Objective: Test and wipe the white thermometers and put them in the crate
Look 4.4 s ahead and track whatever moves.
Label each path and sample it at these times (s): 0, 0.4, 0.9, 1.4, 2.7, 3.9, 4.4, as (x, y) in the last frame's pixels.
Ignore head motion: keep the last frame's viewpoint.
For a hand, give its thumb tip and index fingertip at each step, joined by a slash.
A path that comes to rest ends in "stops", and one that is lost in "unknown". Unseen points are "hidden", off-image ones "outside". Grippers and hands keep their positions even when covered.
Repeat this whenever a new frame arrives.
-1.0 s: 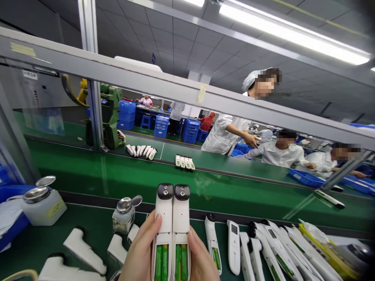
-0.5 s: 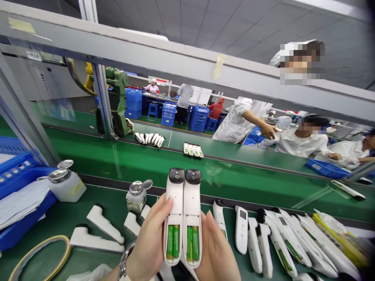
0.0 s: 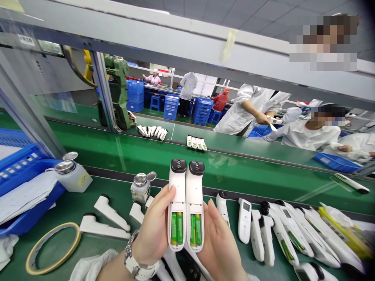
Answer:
white infrared thermometer: (177, 205) (171, 197) (179, 199) (179, 203) (183, 208) (184, 207) (180, 203)
white infrared thermometer: (195, 206) (201, 203) (206, 198) (204, 201) (206, 206) stops
left hand: (178, 186)/(185, 183) (167, 180)/(182, 180) (173, 182)/(179, 174) (174, 184)/(184, 181) (177, 182)/(194, 182) (175, 182)/(190, 181) (187, 191)/(192, 186)
right hand: (207, 197)/(189, 189) (207, 194)/(192, 193) (209, 207)/(206, 185) (206, 211)/(205, 185) (220, 194)/(206, 182) (222, 196)/(210, 183) (222, 200)/(209, 186)

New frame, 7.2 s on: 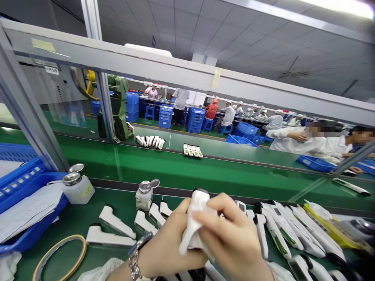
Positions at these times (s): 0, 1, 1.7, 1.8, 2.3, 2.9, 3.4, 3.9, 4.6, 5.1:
white infrared thermometer: hidden (187, 222) (180, 216) (183, 218) (195, 226) (181, 216) (178, 206) (192, 212) (192, 213) (189, 211)
white infrared thermometer: hidden (203, 219) (197, 217) (200, 220) (214, 238) (200, 226) (197, 220) (208, 220) (207, 223) (204, 232)
white wiping cloth: (196, 222) (226, 224) (226, 224) (226, 224) (226, 224) (226, 224) (215, 206) (210, 208) (210, 210) (226, 222)
right hand: (206, 217)/(192, 214) (201, 228)/(200, 197) (198, 232)/(198, 203) (205, 224)/(206, 196) (216, 203)/(203, 196) (211, 210)/(204, 199) (224, 207)/(217, 206) (213, 215)/(208, 208) (217, 218)/(211, 211) (232, 218)/(232, 212)

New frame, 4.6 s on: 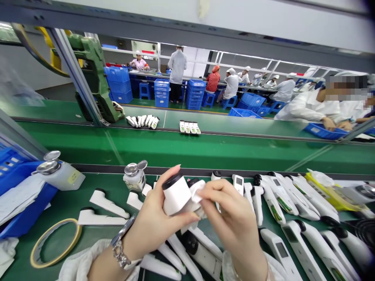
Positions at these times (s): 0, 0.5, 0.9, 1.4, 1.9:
white infrared thermometer: (194, 206) (188, 217) (188, 222) stops
white wiping cloth: (197, 193) (214, 206) (210, 210) (208, 206) (208, 200)
left hand: (198, 216)/(178, 169) (192, 210)/(179, 169) (191, 202)/(178, 170) (192, 195)/(179, 170) (189, 191)/(178, 169)
right hand: (205, 200)/(196, 195) (223, 201)/(222, 196) (213, 197)/(210, 194) (214, 193)/(212, 194) (217, 189)/(217, 191)

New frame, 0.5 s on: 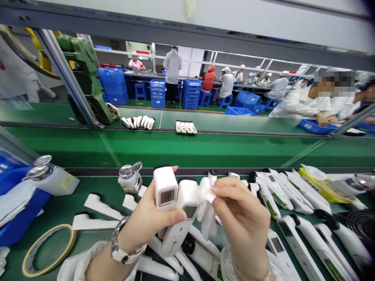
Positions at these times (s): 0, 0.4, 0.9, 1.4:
white wiping cloth: (207, 205) (203, 209) (201, 205) (201, 199)
left hand: (185, 209)/(173, 168) (184, 201)/(172, 170) (185, 194)/(173, 170) (182, 191)/(172, 169)
right hand: (216, 199)/(213, 194) (206, 195)/(202, 193) (208, 192)/(205, 192) (210, 188)/(210, 190)

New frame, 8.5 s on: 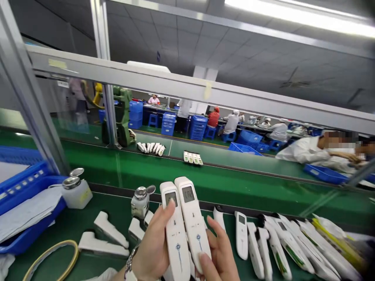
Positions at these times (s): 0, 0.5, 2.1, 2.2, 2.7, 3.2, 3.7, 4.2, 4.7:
white infrared thermometer: (175, 232) (173, 228) hidden (174, 196) (182, 230) (184, 232) (191, 242) (190, 235) (191, 233)
white infrared thermometer: (194, 224) (190, 223) hidden hidden hidden (200, 232) (205, 248) (209, 250) (209, 243)
left hand: (176, 198)/(190, 197) (169, 190)/(196, 196) unknown

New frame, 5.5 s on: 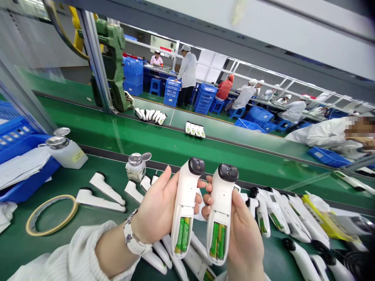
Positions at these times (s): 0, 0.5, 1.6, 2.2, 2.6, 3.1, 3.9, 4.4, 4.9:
white infrared thermometer: (185, 208) (175, 220) (193, 223) (182, 224) (181, 224) (181, 220) (172, 205) (153, 187) (149, 185)
white infrared thermometer: (221, 213) (211, 224) (217, 223) (207, 220) (206, 220) (204, 217) (197, 259) (202, 187) (205, 192)
left hand: (174, 167)/(200, 173) (185, 181)/(191, 172) (195, 193)/(194, 168) (189, 181)/(188, 168) (188, 181)/(187, 167) (186, 180)/(182, 167) (169, 165)/(172, 155) (146, 149)/(143, 138) (142, 147)/(139, 138)
right hand: (232, 187)/(214, 178) (216, 214)/(207, 191) (226, 190)/(213, 181) (224, 188)/(208, 174) (223, 187)/(207, 175) (216, 189)/(208, 174) outside/(187, 227) (192, 190)/(195, 184) (193, 197)/(196, 191)

